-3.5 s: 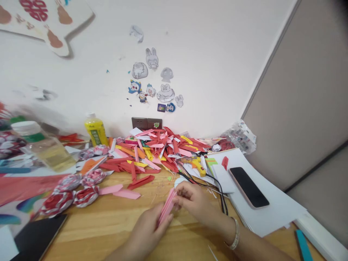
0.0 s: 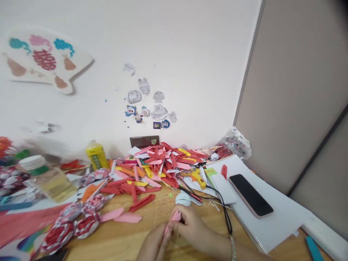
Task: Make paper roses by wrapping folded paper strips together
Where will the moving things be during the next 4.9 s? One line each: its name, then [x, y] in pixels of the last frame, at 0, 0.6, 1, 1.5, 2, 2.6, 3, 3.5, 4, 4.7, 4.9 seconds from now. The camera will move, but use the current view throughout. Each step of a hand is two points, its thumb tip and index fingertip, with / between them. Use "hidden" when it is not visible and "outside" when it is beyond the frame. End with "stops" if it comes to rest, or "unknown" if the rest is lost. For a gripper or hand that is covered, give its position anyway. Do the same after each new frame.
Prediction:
bundle of folded pink paper strips: [174, 220] [165, 218] [161, 214] [156, 209] [156, 208] [157, 209] stops
thin wooden stick: hidden [203, 231] [203, 231] [203, 231] [205, 234] [206, 230] [204, 237] [205, 228] [206, 227] [200, 219] [194, 220]
left hand: [172, 229]/[176, 238] [166, 221]/[169, 232] unknown
right hand: [169, 225]/[173, 226] [176, 210]/[176, 207] [219, 189]/[220, 195] [239, 258]/outside outside outside outside outside [244, 237]/[237, 241] [227, 231]/[224, 236] [193, 210]/[191, 204]

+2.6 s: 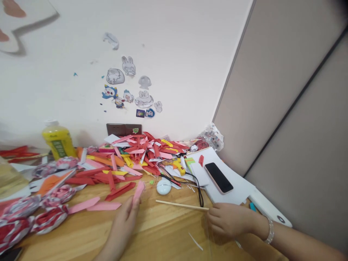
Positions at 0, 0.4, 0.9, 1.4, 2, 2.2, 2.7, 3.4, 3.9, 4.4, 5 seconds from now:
bundle of folded pink paper strips: [138, 195] [138, 194] [141, 196] [140, 195] [139, 194] [141, 193] [155, 175] [159, 152] [155, 151] [163, 154] [164, 154]
thin wooden stick: [184, 206] [183, 211] [184, 205] [183, 207] [178, 201] [174, 201] stops
right hand: [213, 228]/[217, 228] [215, 238]/[209, 237] [211, 225]/[207, 228] [212, 210]/[207, 213] [200, 206]/[198, 211] [174, 192]/[173, 187] [158, 159]/[159, 165] [175, 145]/[166, 144] [168, 154]/[160, 152] [175, 148]/[167, 136] [173, 148]/[171, 148]

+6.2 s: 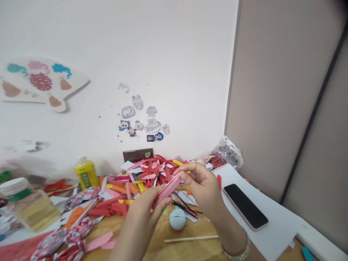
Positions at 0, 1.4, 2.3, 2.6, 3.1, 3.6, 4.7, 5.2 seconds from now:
bundle of folded pink paper strips: [167, 189] [169, 188] [162, 180] [162, 181] [166, 184] [168, 185] [164, 188] [152, 188]
thin metal wire: [195, 167] hidden [166, 184] [165, 186] [167, 188] hidden [166, 194] [159, 197]
left hand: [170, 196]/[169, 199] [170, 195]/[173, 199] [167, 183]/[164, 197] [167, 185]/[165, 197] [168, 188]/[169, 200] [171, 192]/[174, 198] [165, 191]/[162, 195] [149, 185]/[150, 205]
right hand: [181, 174]/[178, 173] [177, 175]/[173, 173] [168, 184]/[175, 198] [167, 187]/[173, 202] [168, 189]/[171, 199] [170, 191]/[174, 202] [167, 195]/[174, 209] [161, 201]/[173, 216]

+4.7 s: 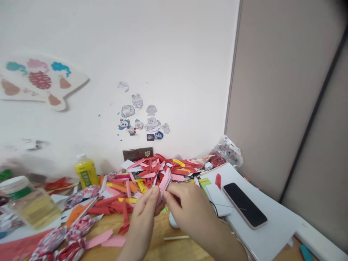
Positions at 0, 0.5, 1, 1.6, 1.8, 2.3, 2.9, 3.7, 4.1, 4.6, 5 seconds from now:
bundle of folded pink paper strips: [163, 186] [152, 187] [155, 187] [176, 210] [183, 218] [165, 182] [164, 189] [168, 190] [164, 181] [160, 185] [185, 219]
thin metal wire: [165, 192] [158, 196] [163, 191] [185, 209] [182, 207] [176, 202] [167, 196] hidden hidden [163, 190] [182, 212]
left hand: [164, 189]/[161, 194] [149, 183]/[149, 203] [150, 184]/[152, 206] unknown
right hand: [166, 194]/[173, 207] [160, 199]/[172, 215] [166, 194]/[169, 210] [183, 206]/[179, 197] [182, 199]/[173, 194] [167, 192]/[161, 193] [169, 202]/[173, 199] [171, 193]/[163, 188] [164, 196]/[160, 192] [164, 194]/[168, 193] [172, 201]/[172, 199]

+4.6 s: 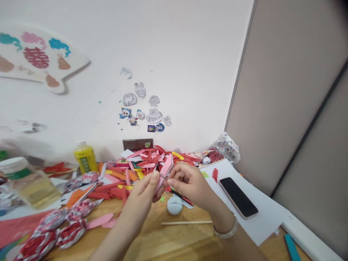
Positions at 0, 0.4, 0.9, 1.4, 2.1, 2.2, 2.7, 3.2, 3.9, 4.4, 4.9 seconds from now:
bundle of folded pink paper strips: [164, 173] [186, 206] [170, 182] [167, 183] [164, 174] [164, 175] [167, 179] [168, 181] [167, 177] [164, 169] [171, 174]
thin metal wire: [165, 178] [182, 199] hidden hidden [163, 176] [163, 176] [168, 180] hidden hidden hidden [170, 175]
left hand: [163, 171]/[157, 191] [181, 206]/[178, 222] [175, 189]/[175, 203] [172, 178]/[168, 195] [163, 170]/[158, 190] [163, 171]/[158, 191] [167, 175]/[169, 193] [172, 182]/[172, 183] [172, 180]/[167, 172] [162, 176]/[164, 178] [173, 178]/[168, 191]
right hand: [167, 182]/[170, 181] [173, 189]/[173, 188] [172, 185]/[165, 183] [173, 179]/[169, 177] [165, 179]/[172, 179] [166, 179]/[173, 178] [169, 180]/[173, 182] [169, 184]/[176, 187] [173, 172]/[173, 178] [167, 173]/[165, 176] [172, 177]/[169, 178]

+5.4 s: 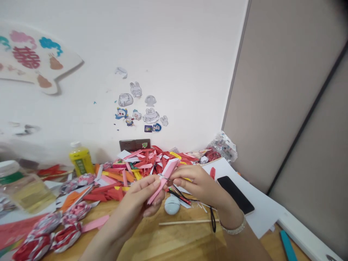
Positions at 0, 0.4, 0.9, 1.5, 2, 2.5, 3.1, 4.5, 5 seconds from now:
bundle of folded pink paper strips: [164, 180] [167, 187] [163, 174] [166, 174] [170, 180] [170, 196] [166, 173] [172, 190] [173, 192]
thin metal wire: [164, 178] [167, 186] [163, 174] [166, 174] [170, 180] [170, 199] [165, 175] [172, 188] [174, 191]
left hand: [165, 180]/[160, 196] [167, 188]/[163, 205] [165, 175]/[168, 188] [170, 178]/[168, 192] [170, 186]/[169, 205] [166, 201]/[160, 225] [172, 178]/[169, 191] [176, 191]/[168, 210] [175, 192]/[169, 214]
right hand: [173, 181]/[165, 186] [173, 185]/[165, 183] [166, 172]/[162, 177] [169, 172]/[173, 183] [176, 182]/[164, 177] [177, 200]/[160, 186] [167, 175]/[170, 179] [174, 192]/[176, 196] [175, 191]/[177, 197]

